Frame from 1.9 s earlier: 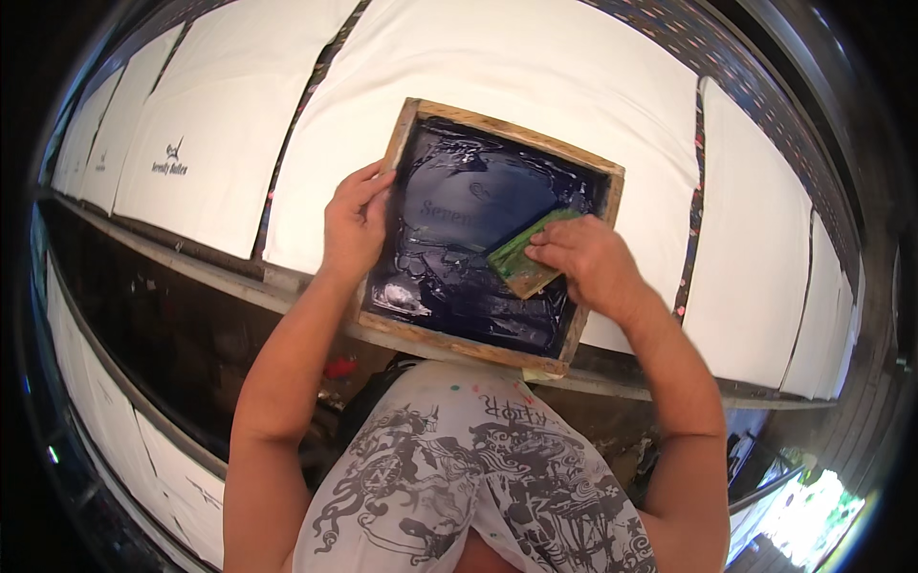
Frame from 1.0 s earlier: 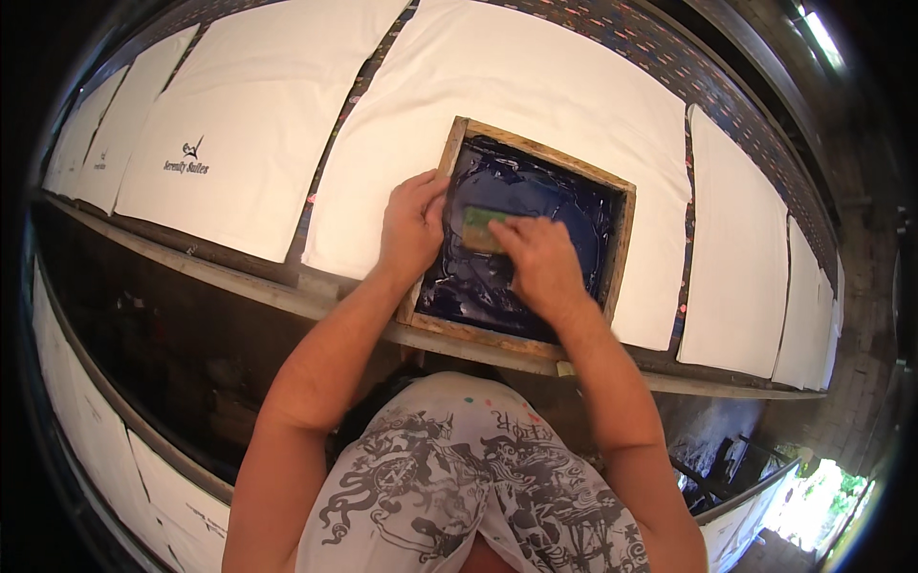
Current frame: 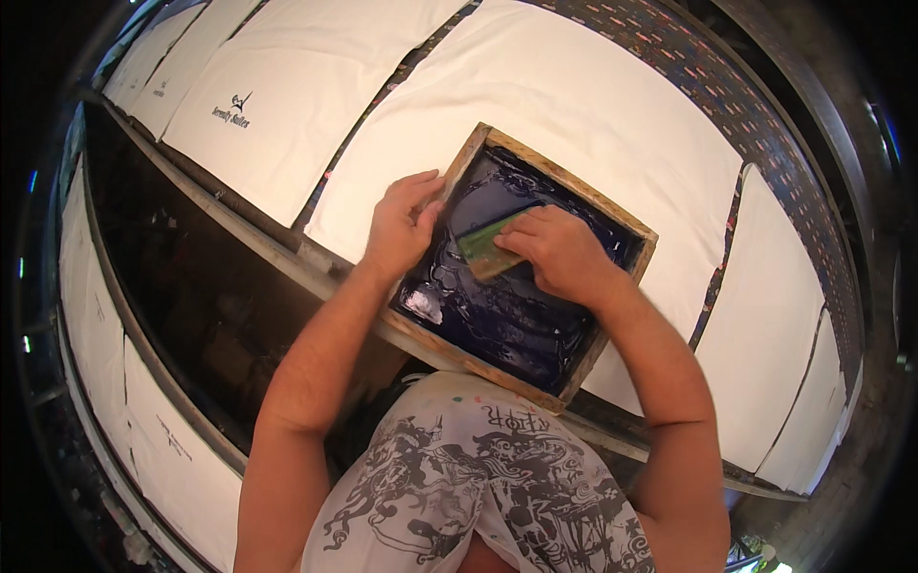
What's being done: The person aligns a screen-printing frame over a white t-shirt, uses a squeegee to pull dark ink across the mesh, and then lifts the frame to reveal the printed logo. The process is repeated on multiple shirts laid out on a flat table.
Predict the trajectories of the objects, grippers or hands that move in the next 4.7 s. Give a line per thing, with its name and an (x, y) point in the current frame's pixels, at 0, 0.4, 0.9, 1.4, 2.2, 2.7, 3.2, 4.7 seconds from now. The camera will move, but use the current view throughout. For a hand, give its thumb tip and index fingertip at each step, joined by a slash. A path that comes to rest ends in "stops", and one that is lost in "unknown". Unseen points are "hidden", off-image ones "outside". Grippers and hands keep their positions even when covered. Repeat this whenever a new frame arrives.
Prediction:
wooden screen-printing frame: (515, 266) (516, 265) (527, 254) (529, 245) (533, 271) stops
green wooden squeegee: (499, 244) (552, 296) (522, 342) (513, 359) (530, 365) stops
white cloth: (760, 322) (760, 322) (760, 322) (760, 322) (760, 322) (760, 322) (741, 348) (757, 342)
left hand: (435, 206)/(442, 180) (427, 200)/(434, 179) (442, 191)/(445, 174) (446, 180)/(448, 162) (648, 375)/(654, 361) (660, 408)/(655, 382) (645, 397)/(645, 374) (710, 403)/(708, 389)
right hand: (529, 255)/(502, 242) (580, 315)/(555, 297) (531, 364)/(521, 336) (497, 387)/(507, 364) (621, 475)/(627, 476) (652, 477)/(657, 482) (716, 450)/(720, 450) (733, 459)/(723, 444)

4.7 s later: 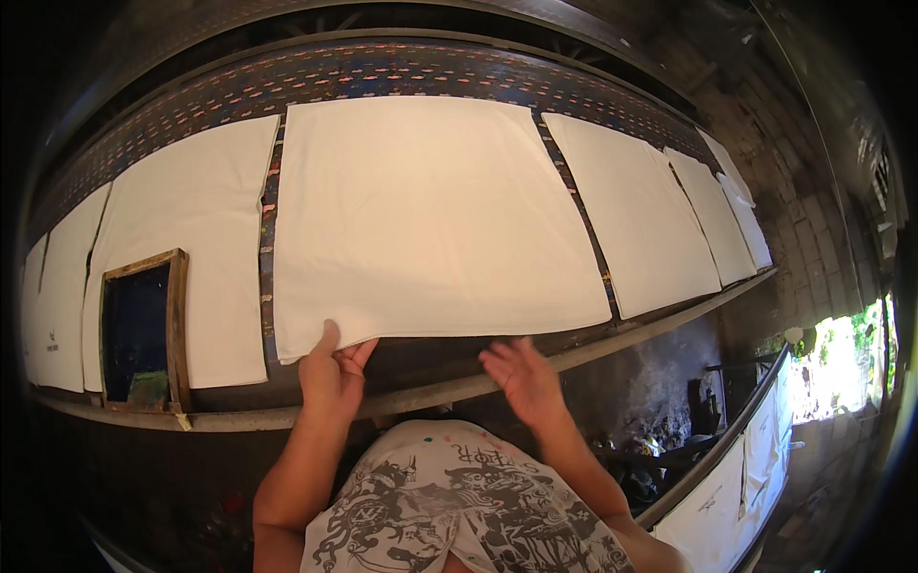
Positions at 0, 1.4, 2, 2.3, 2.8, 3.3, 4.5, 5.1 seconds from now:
white cloth: (430, 215) (413, 204) (418, 217) (416, 224) (415, 239) (420, 245) (438, 236) (437, 236)
left hand: (328, 317)/(336, 308) (267, 289)/(275, 286) (277, 326)/(272, 322) (274, 341)/(269, 336) (274, 358)/(265, 349) (285, 372)/(267, 356) (415, 365)/(416, 361) (417, 371)/(414, 368)
right hand: (525, 338)/(506, 335) (580, 259)/(574, 255) (596, 279)/(599, 260) (607, 287)/(611, 266) (613, 295)/(615, 273) (601, 309)/(600, 287) (519, 337)/(515, 336) (518, 343)/(514, 342)

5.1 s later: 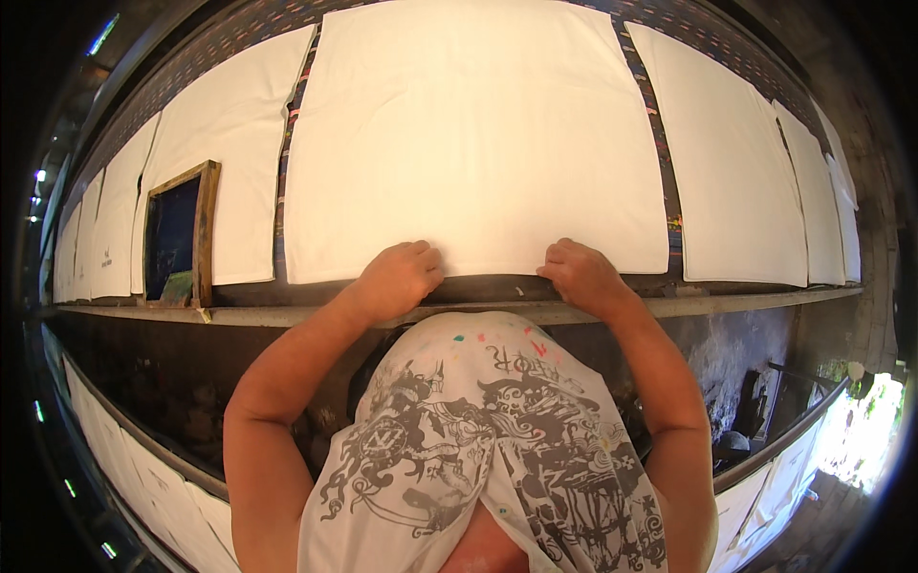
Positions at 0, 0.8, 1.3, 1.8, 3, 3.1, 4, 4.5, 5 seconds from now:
wooden screen-printing frame: (179, 236) (179, 236) (179, 236) (179, 236) (179, 236) (179, 236) (211, 238) (218, 238) (193, 226)
white cloth: (476, 140) (465, 114) stops
left hand: (428, 286)/(425, 283) (399, 222)/(364, 179) (483, 199)/(457, 153) (441, 194)/(439, 180) (115, 425)/(101, 433) (107, 409)/(91, 414) (167, 254)/(162, 238) (169, 265)/(163, 240) (141, 266)/(135, 245)
right hand: (552, 277)/(547, 275) (606, 207)/(631, 169) (590, 199)/(609, 159) (599, 191)/(607, 158) (306, 222)/(285, 218) (298, 225)/(277, 222) (233, 294)/(221, 280) (234, 299)/(238, 268) (210, 301)/(220, 266)

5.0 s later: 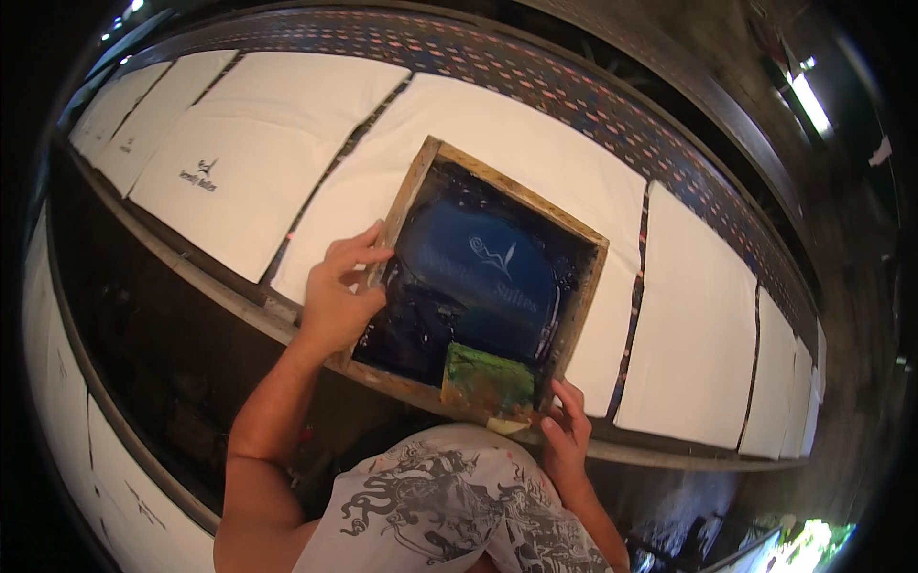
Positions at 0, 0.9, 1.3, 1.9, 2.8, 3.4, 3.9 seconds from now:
wooden screen-printing frame: (470, 286) (552, 365) (562, 378) (664, 355) (673, 388) stops
left hand: (378, 289)/(392, 252) (475, 427)/(480, 397) (451, 414)/(446, 380) (606, 356)/(614, 326) (655, 406)/(667, 394) (649, 400)/(658, 388) (652, 402)/(660, 391)
right hand: (544, 422)/(553, 383) (659, 406)/(641, 379) (639, 411)/(630, 392) (723, 401)/(715, 386) (711, 429)/(712, 416) stops

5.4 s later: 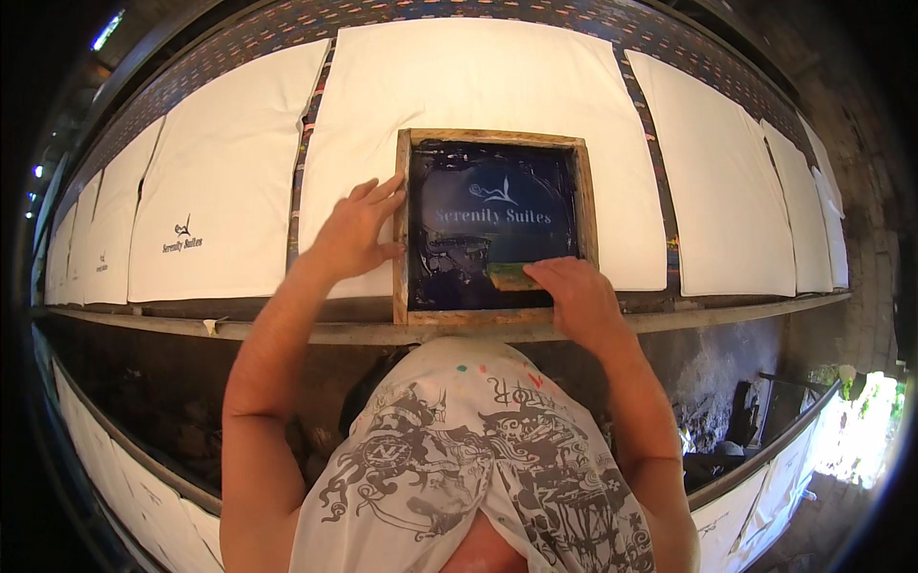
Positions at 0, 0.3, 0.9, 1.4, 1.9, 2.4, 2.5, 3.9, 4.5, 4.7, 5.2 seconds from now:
green wooden squeegee: (528, 275) (533, 302) (480, 255) (476, 171) (465, 184) (508, 219) (525, 228) (477, 240) (513, 173) (513, 221) (484, 202)
left hand: (393, 247)/(400, 193) (394, 256)/(404, 197) (397, 257)/(406, 203) (394, 241)/(405, 200) (387, 241)/(406, 203) (384, 260)/(397, 206) (383, 261)/(396, 206) (406, 225)/(410, 197) (405, 219)/(409, 194) (404, 222)/(409, 196) (407, 215)/(409, 189)
right hand: (558, 292)/(533, 270) (567, 319)/(539, 294) (501, 273)/(478, 254) (509, 181)/(479, 162) (493, 181)/(468, 175) (535, 213)/(513, 214) (553, 228)/(530, 225) (487, 253)/(470, 231) (541, 185)/(514, 173) (537, 237)/(513, 214) (514, 206)/(487, 195)

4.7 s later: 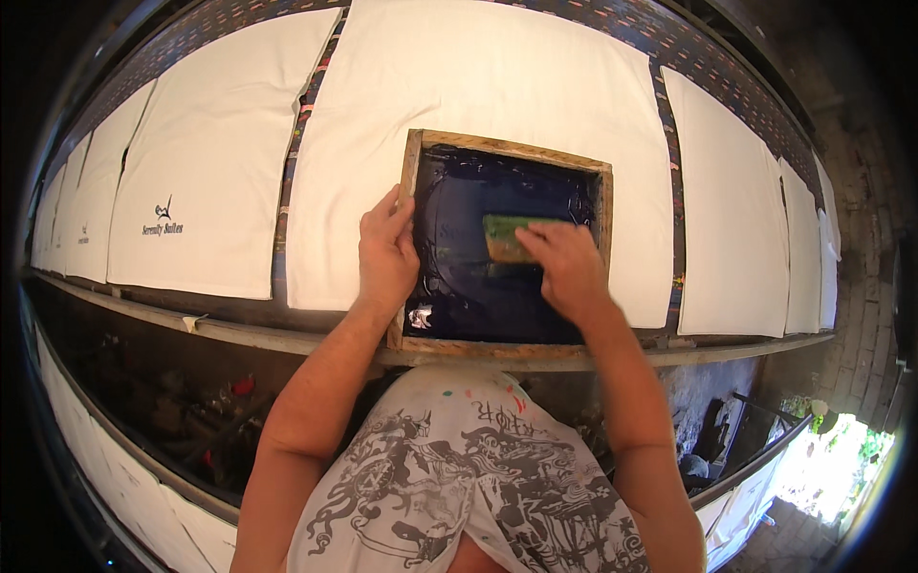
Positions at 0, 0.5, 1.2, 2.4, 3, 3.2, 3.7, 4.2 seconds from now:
green wooden squeegee: (522, 239) (493, 216) (477, 286) (505, 228) (536, 295) (524, 276) (479, 224) (480, 268)
left hand: (404, 227)/(412, 200) (407, 220)/(413, 192) (411, 220)/(406, 188) (399, 224)/(379, 203) (398, 224)/(382, 195) (403, 218)/(389, 187) (414, 219)/(400, 187) (414, 213)/(409, 186)
right hand: (546, 260)/(524, 233) (528, 226)/(500, 211) (498, 303)/(476, 279) (530, 224)/(506, 227) (556, 310)/(537, 290) (549, 281)/(528, 268) (512, 240)/(482, 217) (508, 279)/(487, 259)

